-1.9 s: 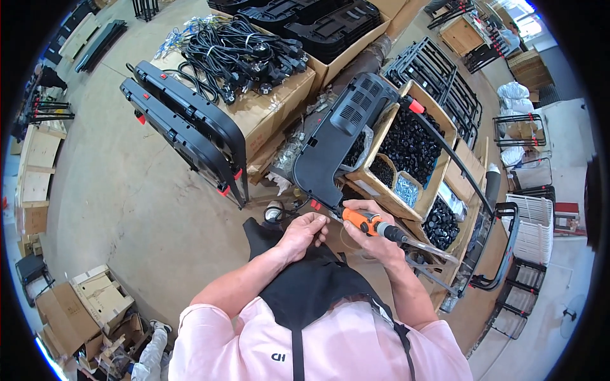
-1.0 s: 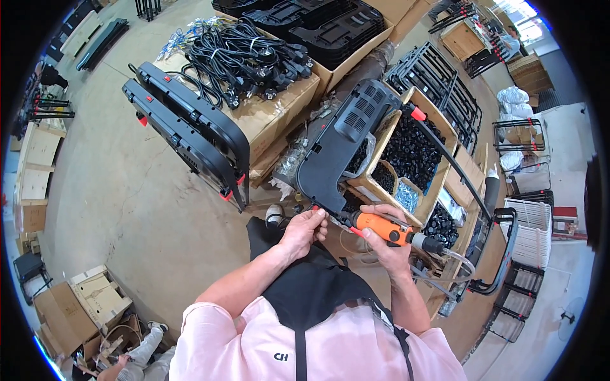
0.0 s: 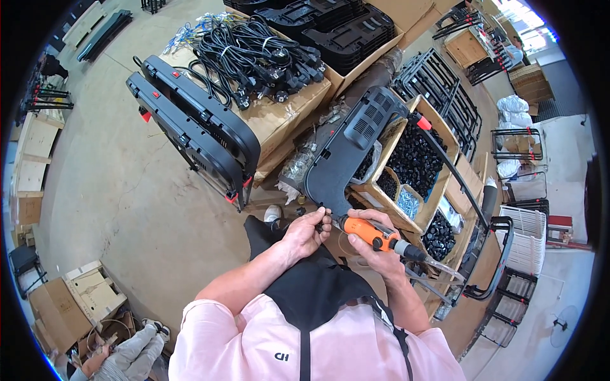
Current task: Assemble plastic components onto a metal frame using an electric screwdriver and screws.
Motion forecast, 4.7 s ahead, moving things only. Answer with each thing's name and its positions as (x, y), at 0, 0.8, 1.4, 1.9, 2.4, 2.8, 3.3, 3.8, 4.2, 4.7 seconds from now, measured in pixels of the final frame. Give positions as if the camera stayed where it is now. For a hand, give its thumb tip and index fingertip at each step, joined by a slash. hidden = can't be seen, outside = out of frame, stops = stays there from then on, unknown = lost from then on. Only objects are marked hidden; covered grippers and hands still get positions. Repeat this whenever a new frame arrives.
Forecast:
orange electric screwdriver: (376, 235) (350, 223) (348, 220) (371, 216) (385, 200) (378, 196) (369, 190) (352, 176) (349, 176) (373, 169)
handful of small black screws: (319, 227) hidden hidden hidden (319, 197) (318, 192) (318, 195) (315, 192) (312, 189) (309, 185)
left hand: (321, 208)/(328, 213) (323, 217)/(332, 223) (325, 218)/(332, 224) (325, 208)/(334, 214) (320, 178)/(328, 184) (319, 174)/(326, 178) (316, 174)/(326, 181) (319, 183)/(327, 191) (311, 182)/(320, 187) (308, 163)/(317, 171)
right hand: (352, 237)/(360, 215) (333, 223)/(337, 206) (332, 221)/(335, 200) (347, 215)/(355, 192) (360, 200)/(373, 178) (354, 197)/(368, 174) (345, 190)/(357, 168) (331, 176)/(339, 159) (327, 177)/(334, 161) (348, 174)/(360, 150)

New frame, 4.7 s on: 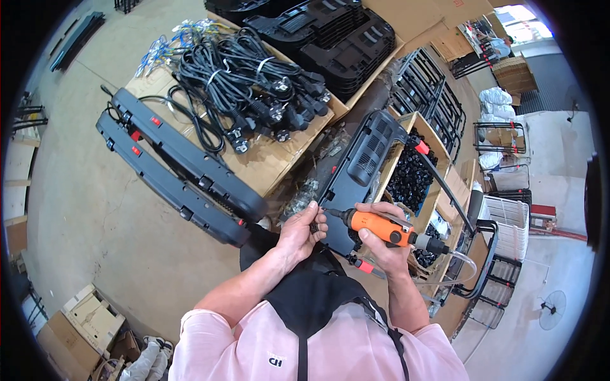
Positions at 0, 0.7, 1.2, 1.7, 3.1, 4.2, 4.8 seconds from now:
orange electric screwdriver: (385, 229) (446, 197) (450, 143) (440, 138) (452, 148) (428, 115) (428, 121)
handful of small black screws: (314, 227) (382, 196) (388, 195) (392, 193) (394, 153) (387, 169) (382, 153)
left hand: (312, 203)/(321, 211) (379, 177)/(388, 185) (394, 192)/(401, 198) (395, 179)/(402, 185) (393, 134)/(400, 140) (389, 151)/(394, 154) (381, 136)/(387, 140)
right hand: (361, 233)/(373, 207) (430, 194)/(440, 178) (440, 140)/(444, 131) (428, 137)/(431, 130) (440, 148)/(443, 133) (415, 117)/(416, 110) (416, 121)/(420, 108)

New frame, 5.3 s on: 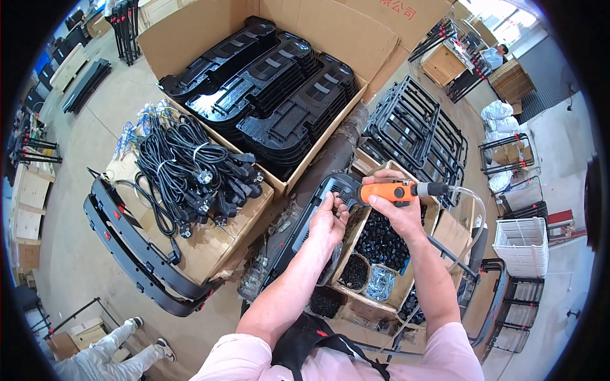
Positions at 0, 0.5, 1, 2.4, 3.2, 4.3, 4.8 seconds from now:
orange electric screwdriver: (393, 191) (381, 190) (363, 174) (429, 315) (426, 316) (401, 255) (401, 255)
handful of small black screws: (336, 211) (333, 209) (336, 233) (328, 302) hidden hidden hidden
small black plastic caps: hidden hidden hidden hidden hidden (345, 298) (331, 298)
left hand: (326, 192)/(335, 195) (324, 192)/(334, 194) (330, 218)/(342, 217) (336, 292)/(340, 298) (362, 247)/(364, 234) (347, 290)/(351, 291) (333, 291)/(338, 291)
right hand: (371, 199)/(378, 174) (360, 198)/(367, 173) (343, 182)/(350, 162) (414, 310)/(432, 292) (417, 311)/(425, 301) (372, 282)/(371, 280) (365, 285)/(370, 277)

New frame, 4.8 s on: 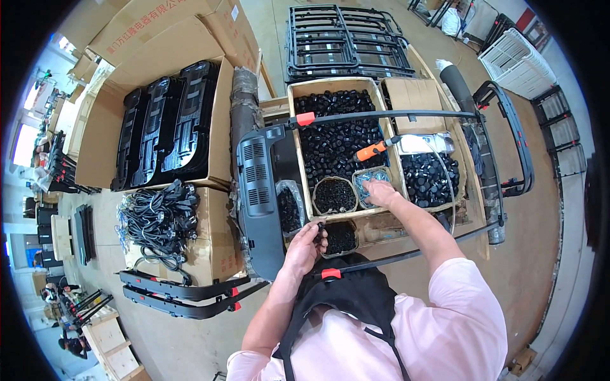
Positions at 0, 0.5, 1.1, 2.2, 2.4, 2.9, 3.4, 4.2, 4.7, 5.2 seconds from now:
small black plastic caps: (319, 233) (318, 234) (324, 233) (319, 233) (311, 233) (285, 249) (274, 268) (270, 253) (272, 242) hidden
silver screws: hidden (370, 188) (373, 184) (318, 226) (309, 225) (269, 227) (262, 230) (251, 236) hidden hidden
left hand: (315, 226)/(322, 223) (314, 229)/(320, 224) (320, 226)/(327, 225) (313, 228)/(321, 228) (306, 228)/(314, 228) (278, 245)/(287, 242) (273, 270)/(276, 259) (265, 254)/(272, 247) (266, 244)/(278, 241) (259, 231)/(274, 226)
right hand: (367, 199)/(367, 189) (368, 192)/(369, 189) (371, 183)/(370, 186) (328, 224)/(323, 221) (316, 226)/(312, 222) (280, 243)/(275, 233) (259, 245)/(252, 238) (259, 234)/(256, 233) (268, 241)/(266, 237) (255, 203)/(252, 193)

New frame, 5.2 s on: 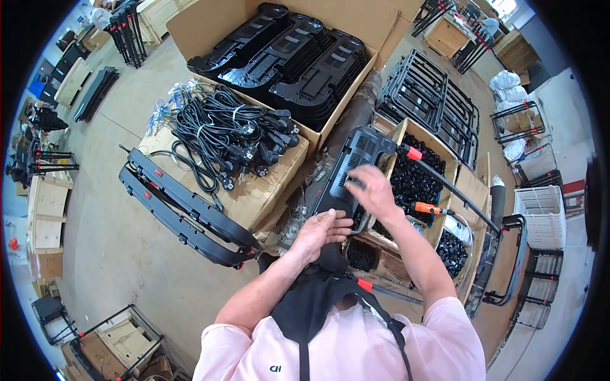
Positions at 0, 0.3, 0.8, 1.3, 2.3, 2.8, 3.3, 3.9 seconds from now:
orange electric screwdriver: (427, 209) (427, 209) (427, 209) (427, 209) (427, 209) (427, 209) (419, 194) (433, 204)
handful of small black screws: hidden hidden hidden hidden (379, 215) (383, 229) (381, 234) (379, 241)
left hand: (333, 212)/(344, 216) (330, 225)/(341, 229) (342, 230)/(350, 233) (351, 235)/(357, 239) (375, 206)/(381, 210) (385, 217)/(390, 220) (379, 229)/(381, 233) (379, 228)/(384, 233)
right hand: (350, 186)/(352, 177) (350, 154)/(351, 146) (350, 154)/(354, 145) (390, 222)/(388, 216) (389, 225)/(387, 217) (417, 210)/(417, 209) (401, 193)/(409, 187) (415, 200)/(423, 191)

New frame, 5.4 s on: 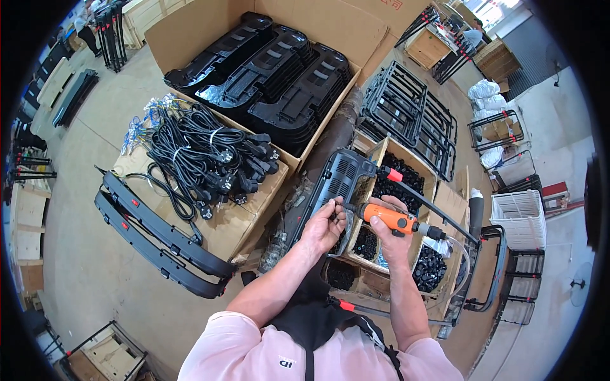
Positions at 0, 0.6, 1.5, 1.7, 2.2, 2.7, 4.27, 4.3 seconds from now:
orange electric screwdriver: (393, 219) (376, 174) (353, 149) (358, 153) (376, 203) (373, 207) (362, 247) (361, 254)
handful of small black screws: (335, 216) (340, 228) (335, 232) (334, 233) (327, 212) (329, 215) (312, 256) (311, 257)
left hand: (330, 200)/(339, 200) (340, 211)/(349, 216) (343, 222)/(348, 224) (336, 214)/(342, 218) (321, 194)/(330, 196) (321, 198)/(331, 198) (310, 239)/(320, 242) (309, 239)/(318, 241)
right hand: (373, 219)/(385, 199) (361, 177)/(373, 161) (342, 160)/(347, 147) (348, 162)/(355, 146) (363, 207)/(373, 186) (359, 211)/(371, 188) (353, 238)/(362, 214) (352, 245)/(361, 221)

